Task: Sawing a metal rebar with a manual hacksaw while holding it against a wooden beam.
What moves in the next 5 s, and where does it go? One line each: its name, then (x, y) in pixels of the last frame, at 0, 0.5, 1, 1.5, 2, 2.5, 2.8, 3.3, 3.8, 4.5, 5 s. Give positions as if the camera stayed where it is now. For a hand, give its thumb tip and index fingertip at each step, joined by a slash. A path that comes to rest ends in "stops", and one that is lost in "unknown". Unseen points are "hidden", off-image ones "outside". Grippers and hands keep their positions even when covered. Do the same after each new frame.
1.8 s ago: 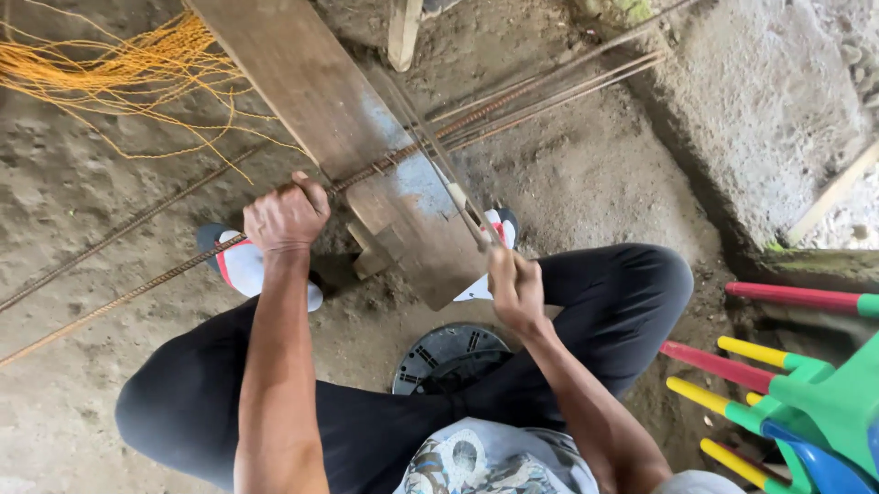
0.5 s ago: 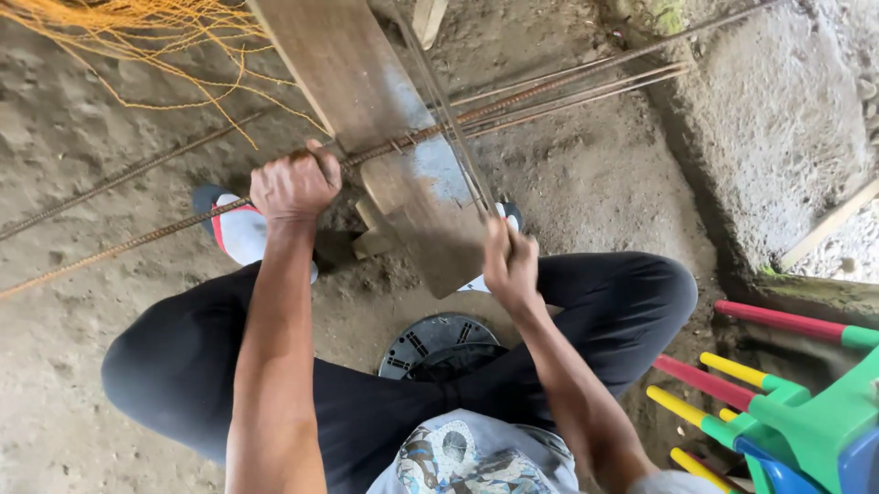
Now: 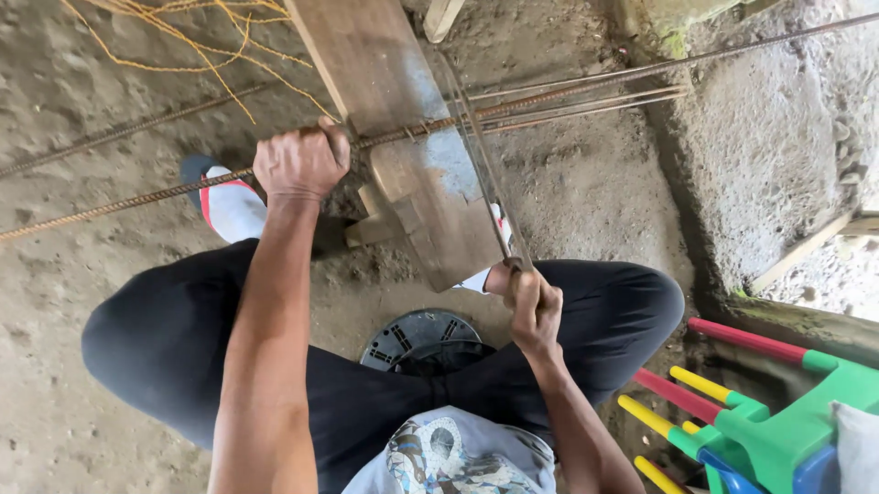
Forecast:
metal-framed hacksaw: (482, 165) (467, 132) (451, 57) (438, 41) (463, 118) (482, 164) (439, 31) (467, 107) (479, 161) (482, 156) (478, 147)
left hand: (320, 122)/(318, 151) (321, 123)/(318, 153) (324, 122)/(317, 152) (324, 122)/(319, 151) (323, 124)/(320, 149) (321, 121)/(319, 149) (340, 129)/(324, 152) (367, 141)/(327, 161) stops
right hand: (528, 264)/(507, 299) (514, 237)/(500, 275) (494, 164)/(482, 208) (487, 142)/(472, 187) (507, 210)/(491, 258) (528, 256)/(516, 298) (479, 131)/(470, 179) (504, 209)/(489, 251) (535, 256)/(510, 296) (524, 247)/(512, 290) (526, 245)/(513, 287)

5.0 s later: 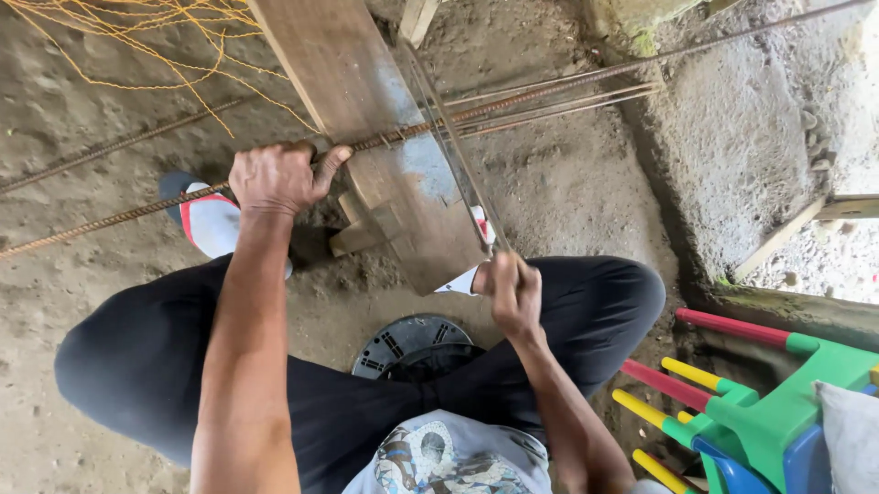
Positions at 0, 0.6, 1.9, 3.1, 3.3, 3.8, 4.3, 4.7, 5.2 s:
metal-framed hacksaw: (450, 154) (457, 140) (454, 143) (437, 113) (453, 159) (448, 142) (422, 62) (438, 115) (453, 158)
right hand: (502, 247)/(492, 288) (496, 235)/(487, 275) (490, 240)/(484, 269) (475, 210)/(464, 244) (498, 262)/(490, 295) (490, 238)/(484, 277) (461, 152)/(454, 193) (477, 201)/(461, 232) (499, 259)/(491, 293)

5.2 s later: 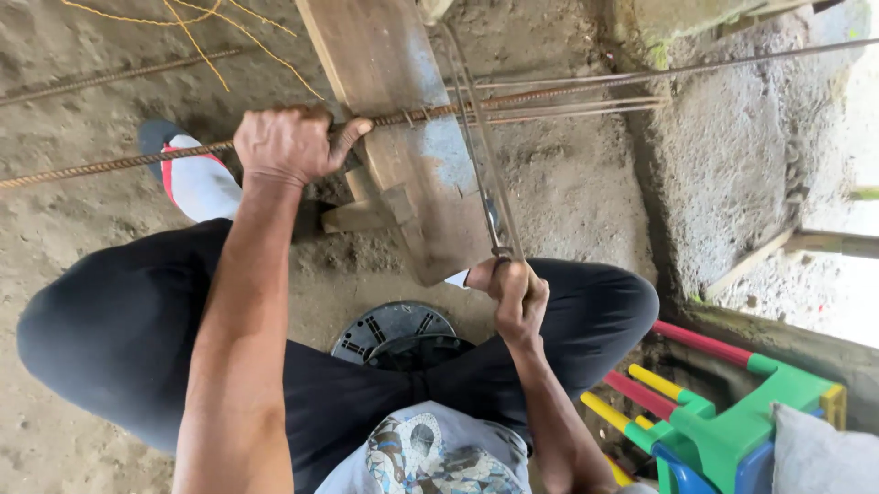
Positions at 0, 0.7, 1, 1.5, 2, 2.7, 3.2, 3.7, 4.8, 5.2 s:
metal-framed hacksaw: (481, 148) (481, 142) (467, 42) (461, 46) (468, 77) (461, 61) (478, 130) (482, 134) (485, 14) (486, 137)
right hand: (516, 259)/(500, 292) (508, 246)/(490, 281) (489, 156)/(472, 193) (488, 147)/(473, 191) (494, 183)/(483, 219) (493, 176)/(479, 217) (505, 233)/(500, 275) (510, 245)/(497, 282) (491, 127)/(475, 162) (503, 237)/(493, 263)

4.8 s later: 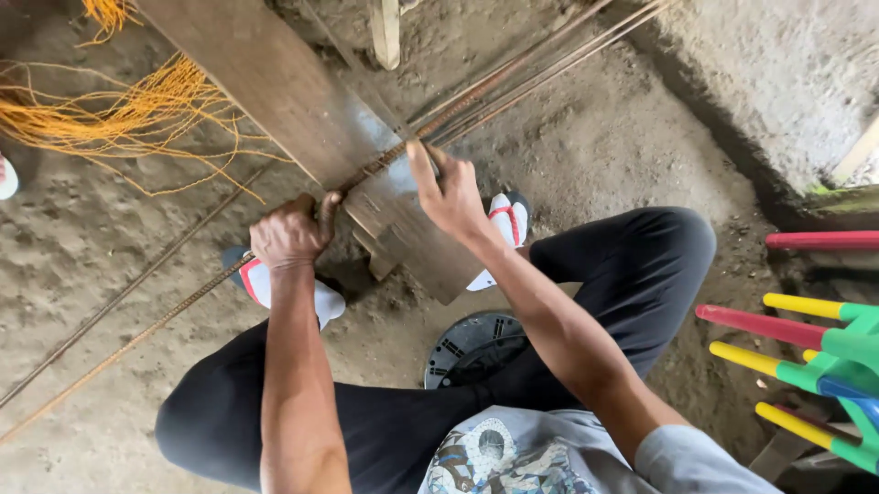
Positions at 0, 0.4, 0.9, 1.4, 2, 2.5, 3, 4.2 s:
metal-framed hacksaw: (364, 75) (428, 164) (433, 183) (381, 143) (360, 122) (345, 97) (389, 156) (424, 186)
right hand: (417, 159)/(425, 191) (482, 243)/(485, 270) (498, 267)/(497, 296) (447, 220)/(457, 257) (429, 191)/(440, 232) (414, 165)/(424, 208) (461, 237)/(477, 270) (495, 271)/(501, 296)

